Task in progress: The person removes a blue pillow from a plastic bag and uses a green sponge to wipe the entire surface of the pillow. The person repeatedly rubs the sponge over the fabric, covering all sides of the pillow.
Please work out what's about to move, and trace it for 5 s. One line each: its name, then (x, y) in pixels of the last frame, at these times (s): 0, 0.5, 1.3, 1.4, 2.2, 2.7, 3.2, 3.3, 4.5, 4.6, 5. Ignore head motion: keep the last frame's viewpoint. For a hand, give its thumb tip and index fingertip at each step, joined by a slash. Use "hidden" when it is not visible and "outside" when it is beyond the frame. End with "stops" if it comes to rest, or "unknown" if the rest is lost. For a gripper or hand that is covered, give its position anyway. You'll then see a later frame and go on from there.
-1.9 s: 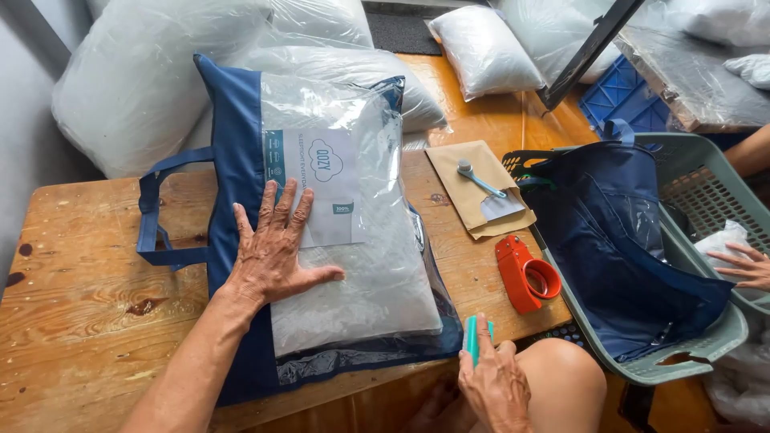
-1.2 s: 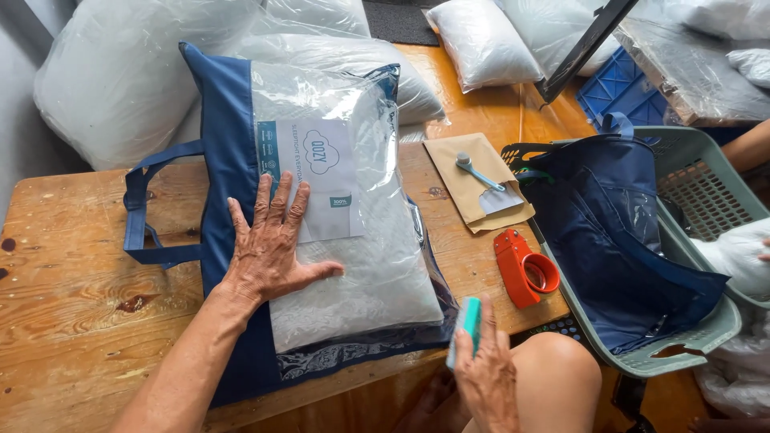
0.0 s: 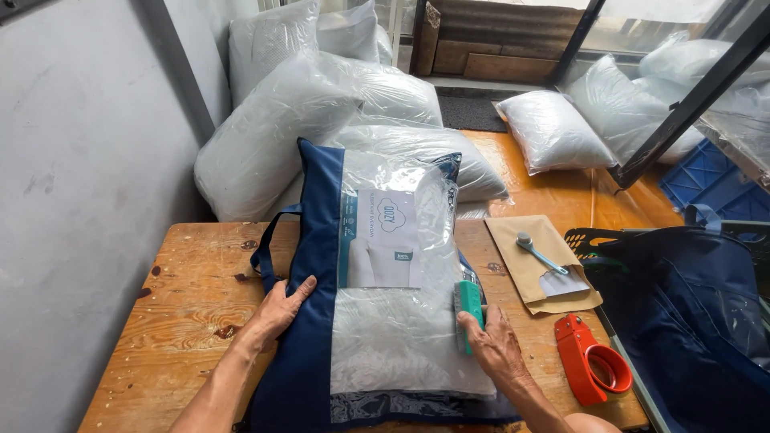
navy blue pillow bag with clear front: (379, 279) (371, 278) (311, 260) (338, 257) (386, 301) (377, 288) (380, 284) (379, 282) (371, 267) (374, 267) (371, 274)
green sponge: (469, 313) (483, 312) (466, 321) (490, 318) (474, 306) (446, 316) (419, 342) (415, 350) (464, 385) (474, 403) outside
left hand: (313, 274)/(298, 285) (309, 269)/(288, 259) (321, 232)/(298, 226) (384, 252)/(373, 250) (329, 315)/(305, 305) (337, 328)/(281, 315) (372, 327)/(356, 265) (390, 384)/(391, 306) (424, 383)/(447, 312) stops
right hand: (464, 313)/(476, 317) (487, 302)/(471, 313) (473, 317)/(456, 305) (503, 311)/(477, 296) (477, 302)/(475, 321) (451, 335)/(457, 305) (418, 356)/(432, 332) (413, 363)/(428, 339) (484, 393)/(458, 365) (496, 411)/(466, 381) outside/(490, 427)

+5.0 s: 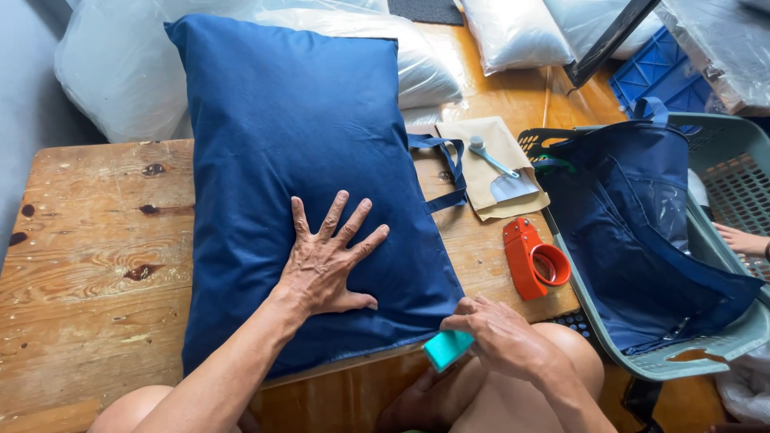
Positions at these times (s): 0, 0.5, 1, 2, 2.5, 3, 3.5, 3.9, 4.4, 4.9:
navy blue pillow bag with clear front: (307, 192) (302, 193) (303, 191) (305, 189) (311, 187) (303, 183) (305, 183) (305, 187) (307, 183) (309, 177)
green sponge: (449, 346) (414, 250) (446, 281) (404, 315) (377, 290) (372, 256) (400, 325) (408, 279) (374, 300) (358, 337)
left hand: (372, 305)/(390, 227) (375, 305)/(388, 226) (375, 305)/(388, 224) (369, 308)/(390, 227) (346, 297)/(330, 197) (349, 239)/(333, 201) (362, 270)/(359, 213) (362, 271)/(359, 213) (350, 248)/(357, 210) (301, 249)/(311, 182)
right hand: (474, 347)/(442, 332) (407, 253)/(428, 253) (438, 291)/(459, 284) (428, 331)/(410, 304) (381, 308)/(385, 277) (391, 265)/(375, 239) (425, 335)/(401, 311) (429, 280)/(406, 260) (394, 311)/(376, 280) (381, 349)/(355, 325)

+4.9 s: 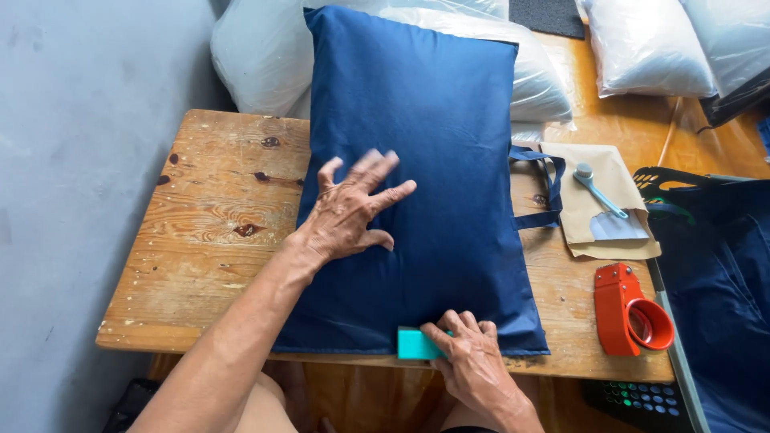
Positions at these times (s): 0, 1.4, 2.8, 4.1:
green sponge: (421, 344) (338, 375) (279, 368) (359, 300)
left hand: (387, 247)/(413, 186) (384, 258)/(393, 181) stops
right hand: (441, 362)/(421, 331) (351, 392)/(335, 358) (278, 379)/(281, 357) (378, 312)/(362, 288)

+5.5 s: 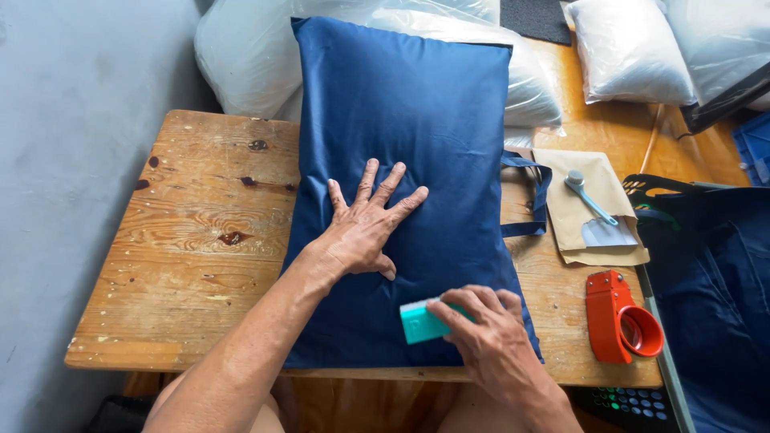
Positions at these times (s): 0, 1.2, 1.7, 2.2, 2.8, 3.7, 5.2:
navy blue pillow bag with clear front: (407, 198) (402, 205) (404, 201) (401, 203) (391, 203) (397, 204) (405, 206)
green sponge: (427, 321) (511, 394) (430, 290) (376, 280) (302, 309) hidden (525, 274)
left hand: (389, 279)/(426, 190) (425, 293)/(429, 187) (413, 199)/(425, 185) (398, 174)/(420, 183) (389, 179)/(412, 188) (403, 209)/(412, 186) (429, 278)/(425, 186)
right hand: (447, 330)/(429, 306) (534, 414)/(508, 380) (447, 310)/(444, 274) (380, 302)/(393, 266) (309, 330)/(309, 290) (259, 376)/(256, 346) (516, 284)/(547, 250)

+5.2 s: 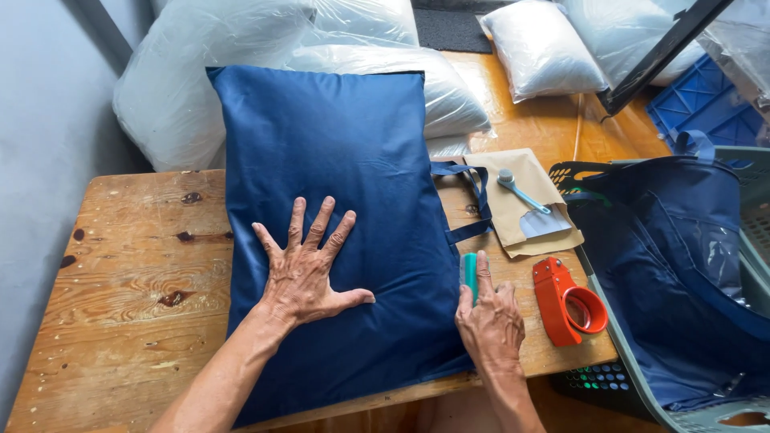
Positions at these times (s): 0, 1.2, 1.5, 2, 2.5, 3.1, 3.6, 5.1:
navy blue pillow bag with clear front: (337, 235) (342, 239) (344, 240) (323, 227) (313, 246) (325, 253) (338, 240) (336, 238)
green sponge: (469, 277) (523, 354) (469, 352) (406, 396) (366, 427) (453, 334) (303, 285) (301, 323)
left hand: (374, 300)/(352, 212) (416, 395)/(440, 331) (417, 334)/(409, 279) (360, 297)/(322, 281) (292, 284)/(249, 223) (294, 281)/(265, 203) (280, 222)/(283, 204) (304, 244)/(296, 200)
right hand: (463, 288)/(485, 250) (518, 359)/(548, 326) (462, 357)/(490, 331) (404, 389)/(410, 347) (394, 422)/(384, 364) (444, 341)/(452, 329) (314, 307)/(307, 275) (315, 322)/(296, 313)

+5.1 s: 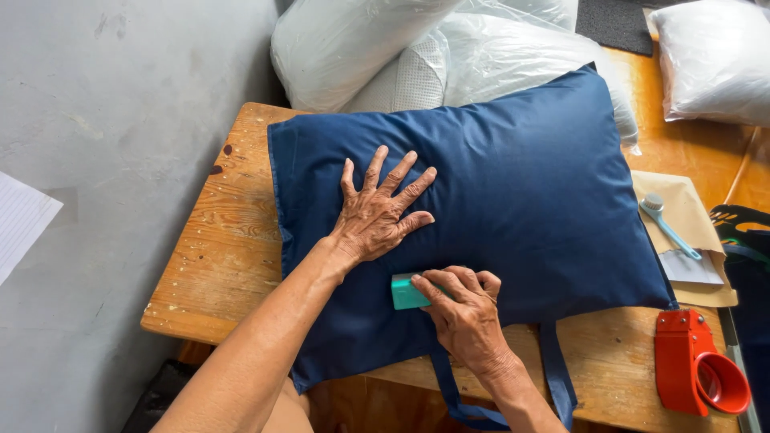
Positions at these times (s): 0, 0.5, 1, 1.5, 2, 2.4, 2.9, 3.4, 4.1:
navy blue pillow bag with clear front: (463, 219) (454, 227) (446, 220) (456, 218) (453, 217) (457, 217) (456, 223) (448, 225) (440, 228)
green sponge: (414, 291) (496, 325) (605, 263) (453, 259) (448, 349) (488, 306) (543, 288) (564, 336) (628, 298)
left hand: (430, 216)/(434, 170) (430, 213)/(430, 164) (412, 224)/(382, 161) (490, 193)/(499, 153) (502, 214)/(510, 165) (509, 220)/(521, 168) (532, 248)/(543, 189) (530, 250)/(545, 191) (528, 253)/(545, 193)
right hand: (426, 294)/(413, 281) (500, 345)/(506, 301) (589, 269)/(616, 254) (456, 273)/(460, 249) (464, 353)/(447, 327) (503, 319)/(491, 296) (544, 307)/(542, 282) (579, 350)/(564, 317) (609, 316)/(637, 291)

